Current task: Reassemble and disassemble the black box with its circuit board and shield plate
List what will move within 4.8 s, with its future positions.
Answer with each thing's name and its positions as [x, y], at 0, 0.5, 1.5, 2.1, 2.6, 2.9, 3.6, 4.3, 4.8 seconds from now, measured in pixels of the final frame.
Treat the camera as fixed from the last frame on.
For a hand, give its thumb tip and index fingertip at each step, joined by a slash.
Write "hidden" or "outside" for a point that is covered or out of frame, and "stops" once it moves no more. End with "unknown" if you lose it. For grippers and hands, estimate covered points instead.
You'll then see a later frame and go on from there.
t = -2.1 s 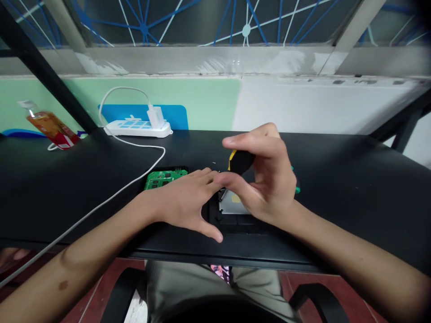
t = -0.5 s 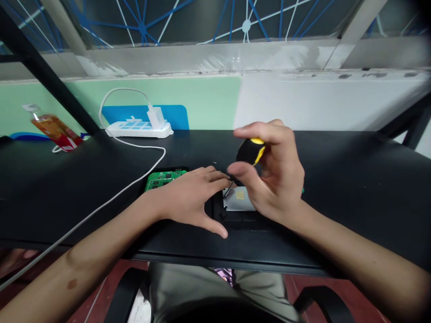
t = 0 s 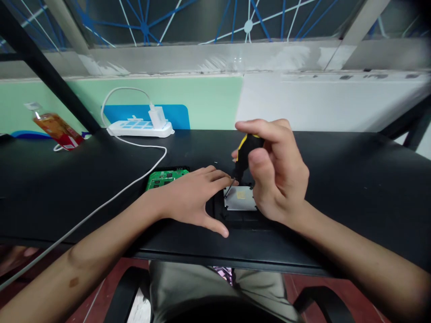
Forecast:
black and yellow screwdriver: [242, 161] [242, 161] [239, 165] [235, 160] [233, 164] [239, 166] [234, 167] [240, 158] [241, 163]
right hand: [250, 158]/[234, 125] [251, 164]/[233, 130] [242, 168]/[225, 133] [233, 167]/[223, 123] [236, 170]/[221, 120] [225, 178]/[222, 145] [238, 171]/[221, 145] [257, 149]/[235, 124] [248, 162]/[231, 138]

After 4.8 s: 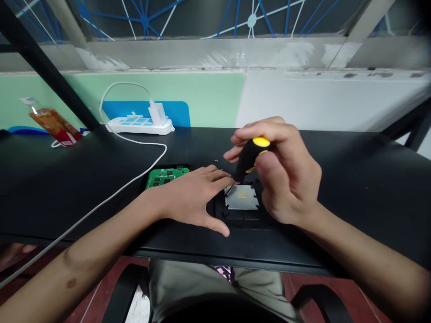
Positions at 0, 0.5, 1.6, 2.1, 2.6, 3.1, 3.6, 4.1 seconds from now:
black and yellow screwdriver: hidden hidden hidden hidden [274, 159] [278, 167] [283, 161] [283, 161]
black cover with metal shield plate: [240, 201] [241, 201] [240, 202] [240, 202] [240, 201] [242, 199] [248, 200] [274, 201]
left hand: [230, 238]/[240, 187] [231, 238]/[241, 189] [230, 238]/[239, 186] [230, 237]/[239, 185] [230, 239]/[238, 182] [231, 240]/[239, 182] [238, 237]/[245, 183] [267, 240]/[268, 182]
right hand: [253, 160]/[235, 135] [226, 183]/[252, 133] [226, 168]/[239, 130] [228, 165]/[239, 130] [262, 132]/[264, 127] [262, 157]/[265, 149] [262, 149]/[267, 142] [263, 148]/[265, 142]

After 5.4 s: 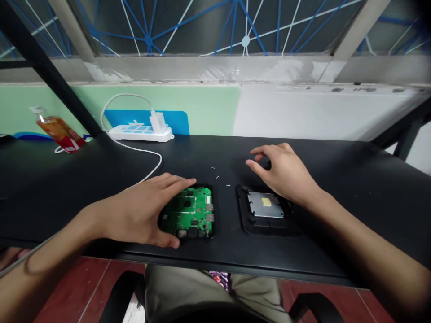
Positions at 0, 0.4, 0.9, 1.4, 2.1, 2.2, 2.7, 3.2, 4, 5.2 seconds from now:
green circuit board: [188, 212] [218, 206] [213, 195] [213, 195] [214, 192] [214, 192] [214, 191] [214, 190] [217, 181] [216, 175]
black box base tray: [188, 213] [218, 207] [213, 197] [213, 197] [213, 197] [213, 197] [213, 197] [213, 198] [213, 206] [213, 206]
left hand: [178, 242]/[198, 181] [210, 240]/[221, 180] [207, 230]/[213, 171] [205, 225]/[209, 170] [205, 225]/[209, 170] [205, 225]/[209, 171] [206, 224]/[209, 171] [204, 225]/[205, 162] [205, 208]/[208, 145] [205, 202]/[204, 144]
right hand: [248, 162]/[251, 156] [246, 163]/[248, 155] [231, 215]/[225, 179] [235, 226]/[229, 190] [234, 223]/[232, 189] [233, 221]/[234, 189] [238, 209]/[226, 178] [237, 200]/[227, 164] [238, 193]/[233, 156] [228, 203]/[228, 147]

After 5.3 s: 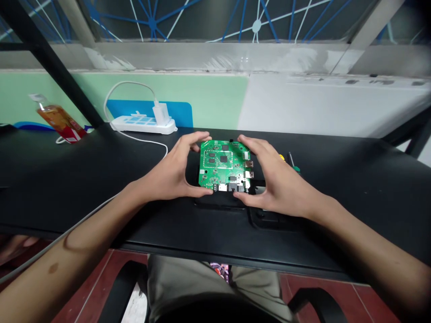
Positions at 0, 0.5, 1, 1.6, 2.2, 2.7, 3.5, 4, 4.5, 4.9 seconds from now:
green circuit board: [225, 166] [225, 167] [227, 168] [236, 169] [233, 161] [232, 157] [226, 161] [224, 172] [223, 181] [222, 184]
left hand: [211, 194]/[212, 133] [210, 195]/[213, 135] [211, 197]/[216, 135] [233, 194]/[252, 138] [237, 201]/[241, 116] [248, 206]/[233, 105] [214, 195]/[219, 114] [209, 203]/[224, 134] [210, 209]/[225, 146] [209, 209]/[220, 154]
right hand: [235, 196]/[236, 137] [236, 195]/[236, 137] [236, 196]/[236, 137] [234, 196]/[242, 131] [231, 207]/[249, 123] [231, 212]/[246, 127] [237, 196]/[250, 126] [240, 204]/[242, 135] [240, 210]/[239, 140] [239, 210]/[236, 145]

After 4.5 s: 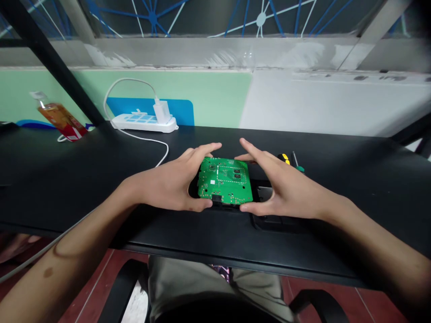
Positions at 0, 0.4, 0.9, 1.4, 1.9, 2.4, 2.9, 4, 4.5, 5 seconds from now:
green circuit board: [225, 181] [223, 184] [224, 184] [229, 176] [226, 162] [219, 161] [217, 161] [227, 162] [222, 177] [223, 180]
black box base tray: [222, 205] [222, 205] [222, 205] [222, 205] [222, 205] [222, 205] [222, 205] [222, 205] [220, 194] [220, 192]
left hand: [211, 210]/[227, 144] [209, 209]/[221, 153] [209, 209]/[220, 154] [231, 215]/[240, 144] [232, 209]/[239, 110] [223, 204]/[222, 114] [218, 203]/[221, 116] [199, 213]/[203, 134] [201, 215]/[211, 143] [200, 213]/[212, 150]
right hand: [242, 211]/[241, 138] [241, 211]/[238, 144] [241, 213]/[236, 145] [239, 212]/[251, 124] [243, 230]/[265, 112] [238, 208]/[257, 118] [240, 201]/[260, 117] [246, 184]/[255, 124] [244, 193]/[243, 132] [246, 197]/[242, 135]

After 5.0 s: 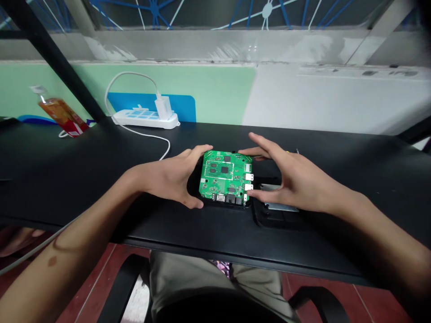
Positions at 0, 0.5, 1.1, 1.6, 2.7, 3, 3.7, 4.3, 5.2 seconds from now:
black cover with metal shield plate: [279, 205] [279, 205] [279, 205] [279, 205] [279, 205] [279, 205] [279, 205] [279, 205] [273, 192]
green circuit board: [226, 177] [225, 180] [226, 182] [225, 181] [222, 185] [221, 185] [209, 184] [203, 183] [196, 183]
black box base tray: [223, 188] [223, 187] [223, 188] [222, 188] [221, 186] [220, 186] [208, 184] [202, 182] [194, 182]
left hand: [202, 210]/[215, 147] [202, 208]/[215, 155] [203, 208]/[213, 161] [203, 209]/[210, 165] [200, 208]/[207, 173] [198, 207]/[205, 174] [192, 208]/[197, 175] [184, 207]/[191, 174] [178, 205]/[183, 175]
right hand: [248, 194]/[247, 131] [246, 197]/[240, 140] [244, 197]/[237, 149] [245, 195]/[237, 150] [243, 193]/[233, 159] [242, 195]/[233, 159] [242, 186]/[236, 151] [303, 229]/[278, 169] [293, 223]/[284, 161]

